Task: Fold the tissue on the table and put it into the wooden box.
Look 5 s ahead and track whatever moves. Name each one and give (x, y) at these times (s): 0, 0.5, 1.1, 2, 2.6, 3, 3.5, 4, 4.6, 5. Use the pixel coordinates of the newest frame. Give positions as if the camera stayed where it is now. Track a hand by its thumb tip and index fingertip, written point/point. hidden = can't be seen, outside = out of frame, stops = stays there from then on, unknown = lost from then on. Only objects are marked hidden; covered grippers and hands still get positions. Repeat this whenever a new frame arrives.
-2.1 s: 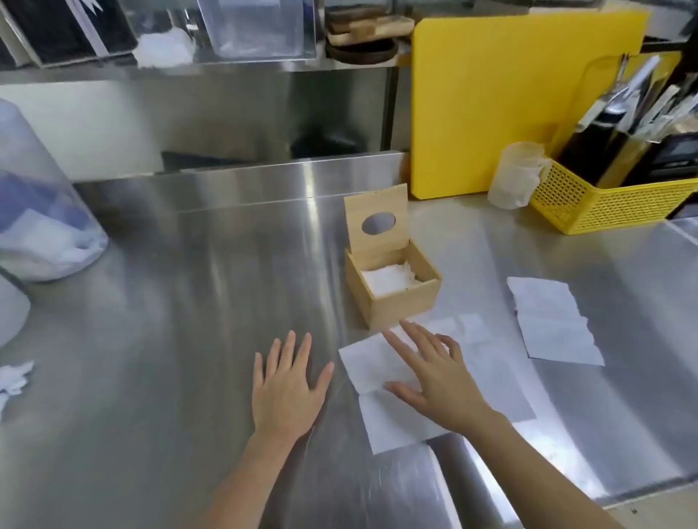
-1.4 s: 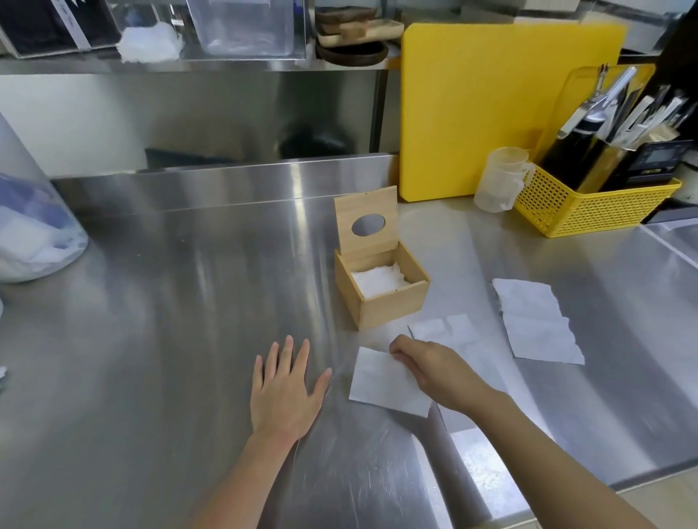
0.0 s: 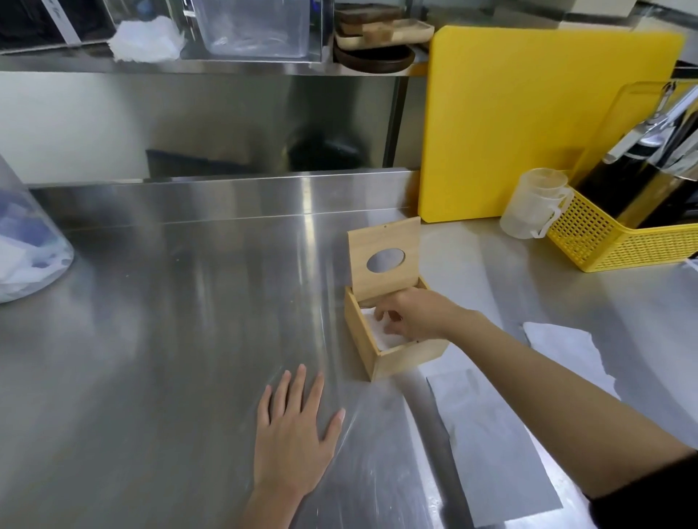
white tissue sheet: (491, 445) (491, 445) (491, 449) (431, 361) (394, 327) (395, 328) (386, 330) (396, 322) stops
white tissue sheet: (570, 362) (570, 362) (570, 362) (570, 362) (570, 362) (570, 362) (570, 362) (570, 362) (570, 362) (577, 382)
left hand: (336, 415)/(317, 388) (339, 409)/(316, 377) (427, 446)/(399, 393) (373, 420)/(338, 391) (361, 428)/(334, 412) (361, 425)/(336, 408) (362, 424)/(337, 406) (378, 418)/(345, 412) (526, 402)/(494, 357) (531, 394)/(495, 351)
right hand: (390, 323)/(383, 320) (399, 314)/(393, 312) (485, 422)/(472, 399) (429, 321)/(424, 327) (387, 299)/(390, 305) (395, 313)/(392, 308) (388, 336)/(366, 318) (445, 319)/(434, 294) (571, 371)/(566, 349) (585, 374)/(578, 375)

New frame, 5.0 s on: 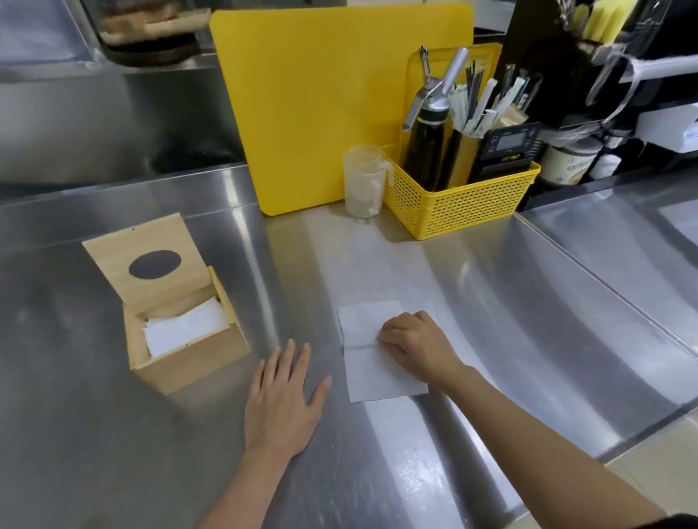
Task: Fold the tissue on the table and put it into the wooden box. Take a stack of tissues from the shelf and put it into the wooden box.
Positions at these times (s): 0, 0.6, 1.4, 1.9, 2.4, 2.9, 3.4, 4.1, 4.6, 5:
white tissue sheet: (378, 351) (272, 357) (181, 330) (166, 334) (165, 338) (178, 331) stops
left hand: (326, 374)/(302, 336) (232, 399)/(216, 386) (129, 426)/(123, 438) (137, 431)/(124, 435) (143, 428)/(135, 426) outside outside outside outside outside
right hand: (390, 341)/(385, 343) (270, 319)/(277, 328) (182, 301)/(188, 305) (183, 339)/(180, 323) (179, 340)/(176, 331) outside outside outside outside outside

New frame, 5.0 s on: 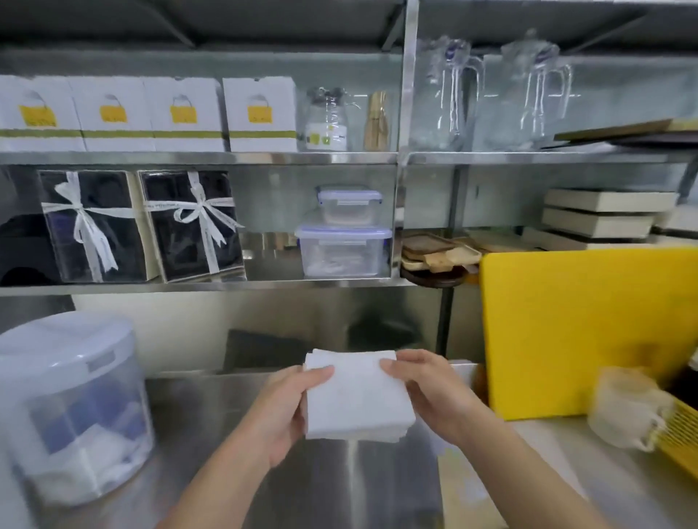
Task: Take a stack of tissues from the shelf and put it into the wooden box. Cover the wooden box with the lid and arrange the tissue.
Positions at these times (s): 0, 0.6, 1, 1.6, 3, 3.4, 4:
stack of white tissues: (357, 395) outside outside outside outside stops
wooden tissue box with hinged lid: (480, 504) (480, 504) (480, 504) (480, 504) outside outside outside
left hand: (334, 373)/(339, 373) outside outside outside (435, 482)/(476, 511) outside outside
right hand: (377, 366)/(381, 360) (548, 506)/(542, 493) (520, 527)/(522, 511) outside/(511, 515) (541, 445)/(510, 491) outside/(510, 513) outside

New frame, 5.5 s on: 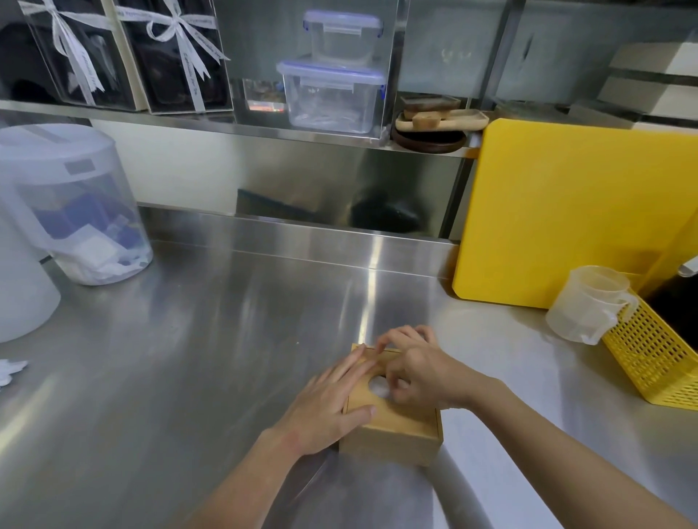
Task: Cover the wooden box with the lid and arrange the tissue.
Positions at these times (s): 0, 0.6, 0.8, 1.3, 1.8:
stack of white tissues: (380, 386) (389, 383) (397, 383) stops
left hand: (377, 408)/(382, 354) (392, 382)/(386, 382) (384, 384)/(382, 381) (378, 392)/(395, 370) (379, 379)/(378, 371)
right hand: (381, 384)/(392, 388) (395, 384)/(403, 380) (389, 393)/(386, 361) (407, 388)/(408, 384) (412, 384)/(412, 383)

